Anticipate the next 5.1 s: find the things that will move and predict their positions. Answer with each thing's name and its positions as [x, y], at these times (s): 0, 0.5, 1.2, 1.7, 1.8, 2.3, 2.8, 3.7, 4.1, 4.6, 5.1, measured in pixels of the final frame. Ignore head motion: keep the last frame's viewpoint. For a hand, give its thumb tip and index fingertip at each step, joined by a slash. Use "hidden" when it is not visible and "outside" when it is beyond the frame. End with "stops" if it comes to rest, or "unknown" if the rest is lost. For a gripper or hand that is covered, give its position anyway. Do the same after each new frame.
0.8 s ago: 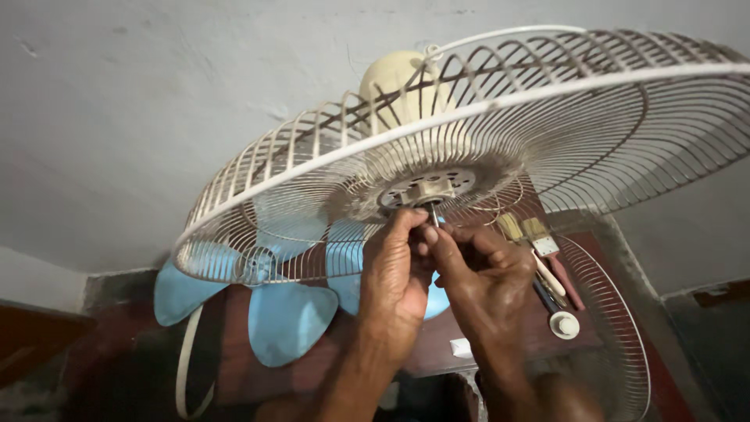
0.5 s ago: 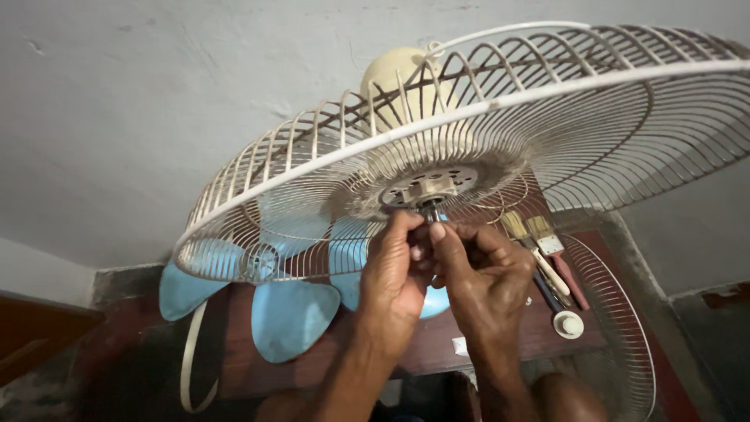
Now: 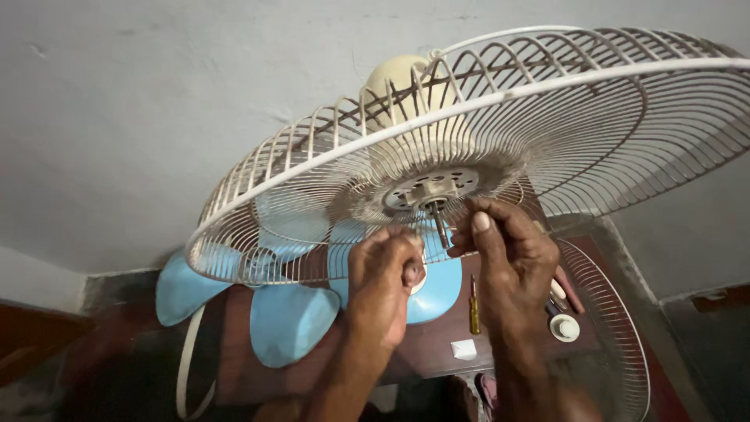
table fan with white wire guard: [432, 186] [438, 179] [433, 181] [451, 196] [451, 196] [451, 196] [451, 196] [440, 181] [439, 186] [435, 184] [436, 180]
left hand: [415, 245]/[415, 246] [377, 244]/[377, 249] [390, 262]/[393, 263] [462, 295]/[467, 303] [492, 309]/[493, 317] [465, 341]/[463, 327] [443, 251]/[433, 246] [447, 231]/[450, 244] [442, 233]/[450, 246] [438, 229]/[449, 247] [434, 225]/[448, 242]
right hand: [480, 219]/[472, 203] [425, 202]/[453, 196] [438, 202]/[449, 201] [487, 299]/[481, 275] [509, 319]/[503, 305] [532, 324]/[527, 315] [520, 265]/[538, 260] [452, 210]/[455, 201] [439, 217]/[449, 202] [442, 214]/[456, 203] [465, 212]/[466, 207]

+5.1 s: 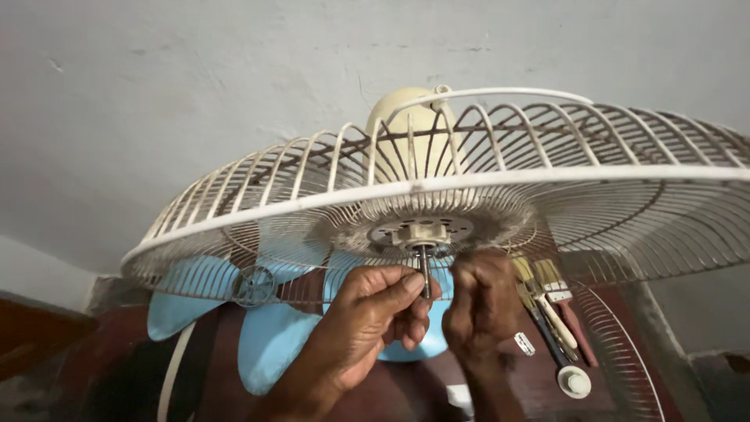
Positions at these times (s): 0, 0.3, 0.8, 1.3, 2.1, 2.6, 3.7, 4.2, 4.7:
left hand: [416, 277]/[431, 298] [416, 279]/[429, 300] [423, 290]/[431, 312] [403, 284]/[411, 285] [404, 272]/[403, 267] [376, 291]/[367, 294] [399, 265]/[399, 257] [398, 275]/[396, 274] [358, 328]/[360, 324]
right hand: [453, 264]/[456, 260] [437, 255]/[433, 256] [450, 256]/[441, 264] [435, 274]/[430, 267] [511, 338]/[526, 325] [419, 264]/[432, 258] [427, 275]/[431, 268] [424, 275]/[429, 266] [401, 270]/[414, 265]

